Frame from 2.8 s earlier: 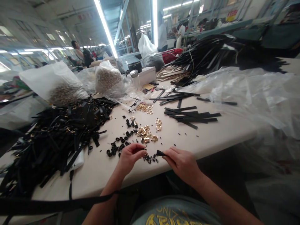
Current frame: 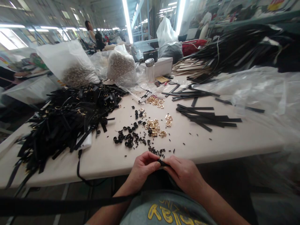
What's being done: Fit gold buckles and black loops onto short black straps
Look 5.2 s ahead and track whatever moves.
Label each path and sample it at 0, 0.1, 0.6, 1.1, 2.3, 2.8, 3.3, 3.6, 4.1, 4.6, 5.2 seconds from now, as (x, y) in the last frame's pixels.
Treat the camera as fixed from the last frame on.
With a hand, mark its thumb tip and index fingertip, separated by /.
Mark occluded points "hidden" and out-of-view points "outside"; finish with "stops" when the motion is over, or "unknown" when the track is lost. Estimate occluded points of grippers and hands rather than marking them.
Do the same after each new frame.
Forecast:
short black strap: (164, 164) (163, 165) (163, 166) (165, 167) (179, 155) (179, 153) (176, 151) (184, 165) (187, 169) (177, 157) (176, 158)
small black loop: (160, 162) (162, 164) (163, 166) (164, 166) (180, 155) (180, 154) hidden hidden hidden hidden hidden
gold buckle: hidden hidden hidden hidden (162, 134) (162, 131) (163, 138) (166, 142) (176, 153) (174, 155) (173, 155)
left hand: (161, 164)/(158, 161) (162, 166)/(159, 162) (163, 170)/(160, 167) (157, 164)/(157, 174) (164, 137)/(163, 135) (163, 131)/(162, 132) (164, 137)/(161, 136) (164, 144)/(163, 141) (169, 152)/(168, 151) (172, 155)/(170, 150) (171, 156)/(168, 150)
right hand: (165, 165)/(165, 167) (165, 166)/(165, 169) (167, 167)/(170, 175) (167, 170)/(168, 172) (183, 159)/(183, 163) (182, 158)/(182, 161) (176, 155)/(177, 160) (179, 155)/(178, 160) (183, 158)/(179, 162) (176, 159)/(177, 162) (178, 161)/(172, 160)

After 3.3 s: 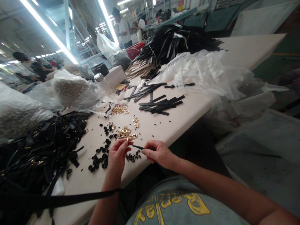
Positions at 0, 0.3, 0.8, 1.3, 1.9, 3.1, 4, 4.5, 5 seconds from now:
short black strap: (141, 148) (150, 156) (151, 158) (145, 152) stops
gold buckle: (128, 142) (131, 144) (139, 150) (142, 151) (139, 153) (135, 152) (135, 152) (140, 151) (140, 152)
left hand: (128, 141)/(127, 141) (129, 147)/(129, 144) (134, 153)/(133, 152) (140, 153)/(139, 149) (138, 155)/(135, 151) (134, 153)/(130, 152) (134, 154)/(132, 153) (139, 155)/(138, 151) (139, 154)/(136, 154)
right hand: (141, 151)/(145, 154) (140, 151)/(145, 155) (141, 152)/(145, 156) (143, 154)/(146, 157) (144, 156)/(139, 158) (144, 158)/(144, 158) (144, 158)/(146, 161) (143, 157)/(142, 159) (142, 158)/(144, 160)

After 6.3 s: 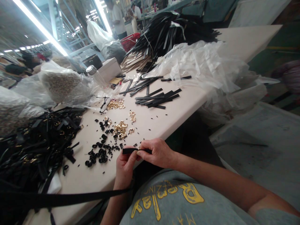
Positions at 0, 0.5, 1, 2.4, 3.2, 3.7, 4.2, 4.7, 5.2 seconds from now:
short black strap: (142, 150) (141, 149) (140, 151) (139, 158) (135, 133) (129, 126) (126, 128) (126, 129) (121, 130)
small black loop: hidden hidden hidden hidden (135, 129) (131, 131) (130, 132) (130, 133) (126, 135)
gold buckle: (137, 150) (138, 151) (139, 150) (141, 155) (135, 144) stops
small black loop: hidden hidden hidden hidden hidden hidden hidden (111, 136) (123, 145)
left hand: (136, 151)/(135, 151) (133, 152)/(132, 151) (138, 151)/(137, 144) (142, 157)/(142, 160) (136, 147)/(138, 146) (141, 147)/(143, 150) (117, 137)/(118, 137) (114, 137)/(113, 134) (122, 143)/(121, 142)
right hand: (139, 153)/(142, 157) (141, 151)/(144, 154) (141, 152)/(142, 155) (140, 146)/(142, 148) (135, 147)/(134, 145) (137, 142)/(136, 145) (138, 142)/(139, 145) (137, 143)/(139, 145) (134, 145)/(134, 147)

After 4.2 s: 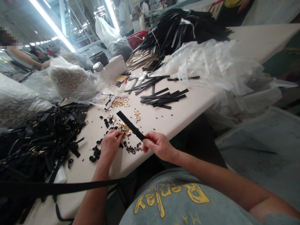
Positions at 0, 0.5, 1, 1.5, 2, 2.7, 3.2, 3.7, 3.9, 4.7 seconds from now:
short black strap: (131, 126) (131, 127) (126, 128) (126, 128) (127, 129) (125, 131) (129, 137) (134, 142) (137, 142) (134, 139)
small black loop: (135, 131) (135, 131) (130, 133) (131, 133) (131, 134) (131, 135) (131, 138) (136, 145) (138, 144) (136, 141)
small black loop: hidden (115, 133) (127, 143) (129, 142) (130, 141) (134, 142) (137, 146) (137, 155) (138, 153) (140, 148)
left hand: (121, 134)/(122, 135) (118, 134)/(118, 131) (127, 142)/(125, 140) (129, 142)/(127, 140) (130, 141)/(128, 140) (131, 142)/(130, 139) (136, 149)/(135, 144) (136, 158)/(135, 153) (136, 156)/(134, 152) (136, 149)/(136, 145)
right hand: (142, 141)/(144, 144) (141, 142)/(143, 144) (138, 143)/(138, 145) (138, 144)/(139, 146) (138, 145)/(140, 148) (140, 143)/(140, 144) (139, 148)/(142, 148) (139, 156)/(143, 156) (139, 154)/(144, 156) (141, 150)/(145, 152)

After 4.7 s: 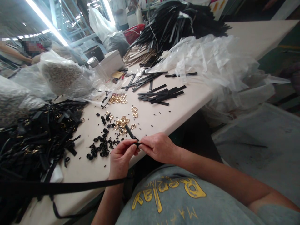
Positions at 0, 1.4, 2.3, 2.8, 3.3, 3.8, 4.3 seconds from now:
short black strap: (132, 136) (137, 131) (138, 132) (138, 134) (136, 134) (138, 133) (127, 134)
small black loop: (134, 138) (136, 130) (138, 130) (137, 133) (135, 134) (132, 135) (130, 136)
right hand: (139, 146)/(143, 148) (137, 146)/(138, 145) (139, 145)/(140, 145) (139, 144)/(140, 144) (142, 143)/(134, 137) (142, 145)/(131, 136) (139, 147)/(134, 140)

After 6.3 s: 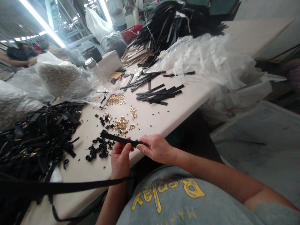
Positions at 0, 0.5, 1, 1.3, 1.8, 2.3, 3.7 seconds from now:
short black strap: (123, 140) (123, 142) (123, 142) (122, 146) (124, 146) (125, 147) (125, 140)
left hand: (129, 143)/(127, 139) (128, 144)/(127, 142) (129, 145)/(129, 142) (131, 147)/(130, 144) (135, 146)/(133, 143) (135, 148)/(137, 143) (130, 141)/(133, 139)

